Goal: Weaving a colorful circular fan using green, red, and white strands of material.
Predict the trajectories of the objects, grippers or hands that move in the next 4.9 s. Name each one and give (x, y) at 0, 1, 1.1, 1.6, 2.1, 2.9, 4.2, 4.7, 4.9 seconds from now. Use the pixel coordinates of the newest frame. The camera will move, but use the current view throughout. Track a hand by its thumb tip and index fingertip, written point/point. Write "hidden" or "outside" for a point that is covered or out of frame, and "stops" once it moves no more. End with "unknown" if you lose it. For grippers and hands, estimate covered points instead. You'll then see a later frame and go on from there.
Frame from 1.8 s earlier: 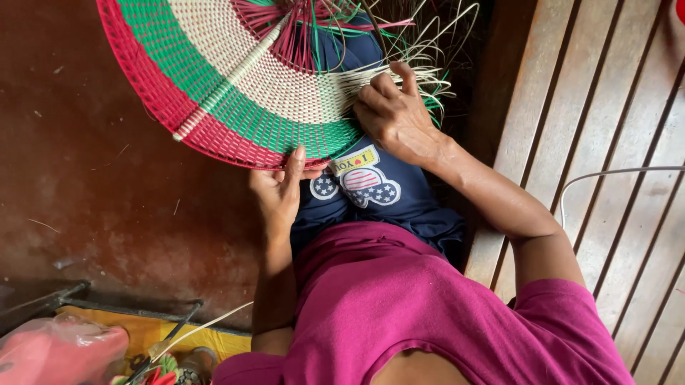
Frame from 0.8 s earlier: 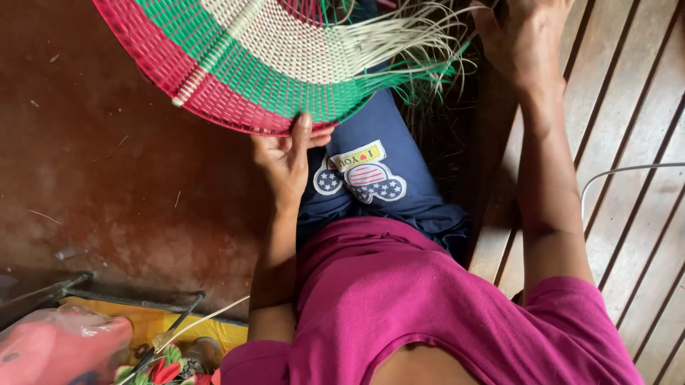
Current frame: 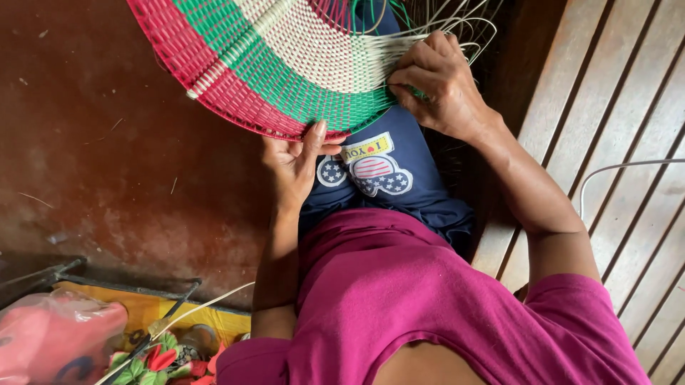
red, green and white woven fan: (284, 48) (256, 47) (251, 47) (262, 43) (267, 44) (266, 48) (270, 62) stops
left hand: (321, 133)/(301, 113) (292, 129)/(264, 110) (291, 128)/(265, 113) (299, 133)/(278, 119) (303, 135)/(282, 122) (293, 134)/(272, 113) (331, 153)/(331, 156) (329, 156)/(329, 149) (330, 154)/(330, 145)
right hand: (393, 89)/(394, 84) (469, 36)/(485, 13) (455, 50)/(464, 37) (391, 94)/(392, 88) (388, 96)/(385, 87) (430, 60)/(433, 45) (369, 124)/(371, 117) (393, 106)/(390, 106) (407, 91)/(405, 84)

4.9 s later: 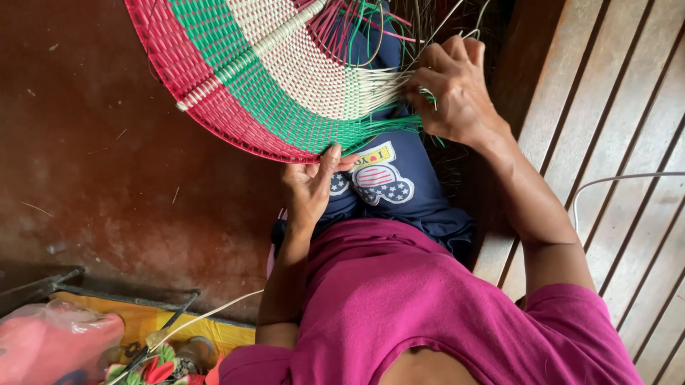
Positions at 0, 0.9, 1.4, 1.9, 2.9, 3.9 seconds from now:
red, green and white woven fan: (284, 62) (317, 72) (345, 75) (349, 76) (324, 31) (304, 45)
left hand: (337, 154)/(336, 147) (337, 177)/(335, 162) (341, 176)/(340, 165) (343, 173)/(342, 171) (352, 141)/(332, 125) (340, 156)/(317, 138)
right hand: (412, 95)/(410, 89) (424, 74)/(419, 68) (412, 91)/(410, 89) (402, 72)/(406, 71) (424, 88)/(424, 67) (388, 139)/(395, 135)

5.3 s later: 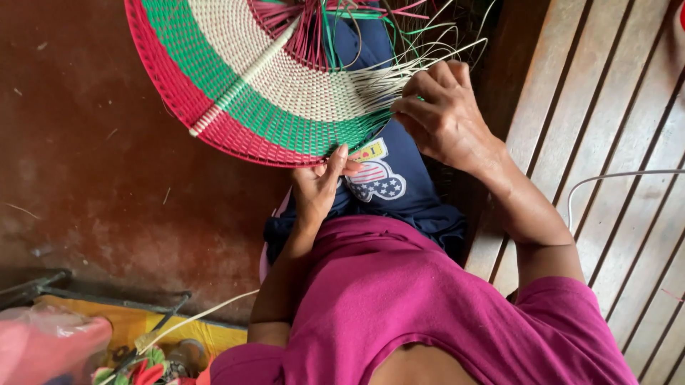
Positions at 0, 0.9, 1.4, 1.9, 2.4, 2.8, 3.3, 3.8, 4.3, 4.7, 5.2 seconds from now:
red, green and white woven fan: (273, 64) (273, 70) (264, 70) (256, 72) (271, 70) (273, 70) (247, 70) (228, 68) (258, 66) (255, 67) (212, 65)
left hand: (343, 152)/(349, 157) (341, 156)/(347, 163) (332, 152)/(338, 157) (327, 150)/(329, 153) (337, 144)/(343, 153) (340, 146)/(344, 158) (324, 142)/(328, 146) (306, 139)/(306, 144) (331, 140)/(333, 148) (328, 139)/(330, 151) (292, 132)/(287, 125)
right hand: (395, 110)/(394, 109) (380, 118)/(380, 113) (374, 106)/(373, 100) (460, 30)/(459, 31) (385, 129)/(375, 118) (374, 120)/(371, 111) (404, 74)/(398, 72) unknown

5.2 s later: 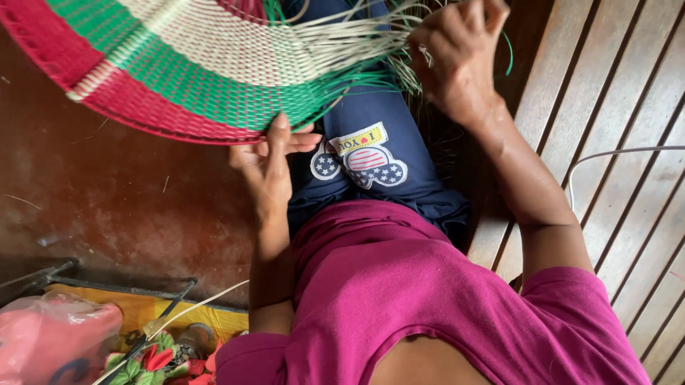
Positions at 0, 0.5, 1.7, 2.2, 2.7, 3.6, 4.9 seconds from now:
red, green and white woven fan: (193, 51) (117, 56) (167, 30) outside (303, 21) outside (165, 126)
left hand: (282, 123)/(277, 115) (179, 126)/(156, 104) (234, 125)/(228, 109) (257, 62)/(248, 61) (249, 114)/(254, 75) (367, 95)/(374, 49) (45, 53)/(39, 80)
right hand: (414, 42)/(408, 33) (493, 21)/outside unknown

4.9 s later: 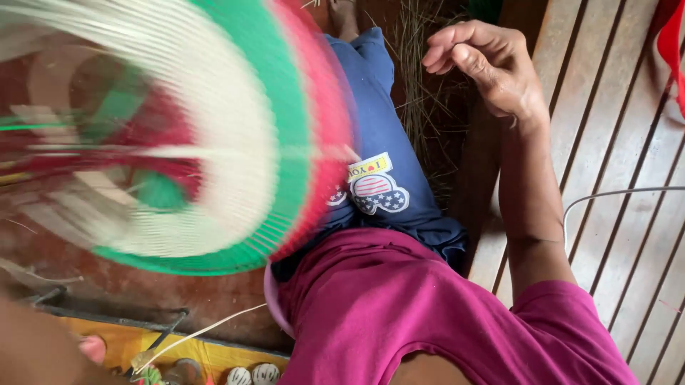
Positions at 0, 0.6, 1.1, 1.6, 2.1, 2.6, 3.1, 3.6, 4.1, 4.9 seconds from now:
red, green and white woven fan: (182, 144) (351, 130) (363, 137) (354, 139) (353, 139) (357, 140) (365, 136) (367, 134) (362, 133) (360, 138)
left hand: (85, 74)/(71, 98) (259, 77)/(240, 82) (334, 110)/(330, 95) unknown
right hand: (453, 54)/(437, 43) (432, 67)/(418, 56) (444, 63)/(436, 40) (425, 68)/(419, 48) (418, 73)/(418, 42) (427, 92)/(416, 65) (430, 64)/(428, 36) (431, 49)/(423, 30) (426, 54)/(417, 29) (421, 56)/(411, 34)

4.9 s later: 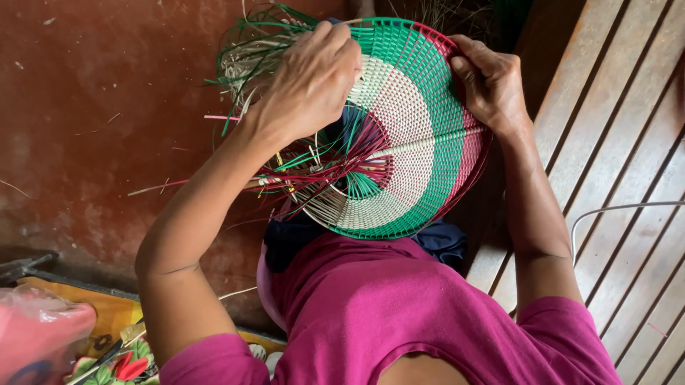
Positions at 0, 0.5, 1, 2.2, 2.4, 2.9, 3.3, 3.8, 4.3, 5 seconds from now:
left hand: (345, 63)/(345, 65) (340, 67)/(341, 72) (344, 65)/(338, 75) (141, 35)/(126, 5) (316, 83)/(314, 88) (333, 73)/(347, 73) (340, 73)/(333, 88) (244, 33)/(254, 33) (179, 15)/(153, 9) (334, 73)/(330, 79)
right hand: (454, 60)/(447, 36) (444, 61)/(440, 36) (447, 59)/(445, 29) (440, 59)/(437, 30) (444, 59)/(438, 29) (440, 59)/(435, 32) stops

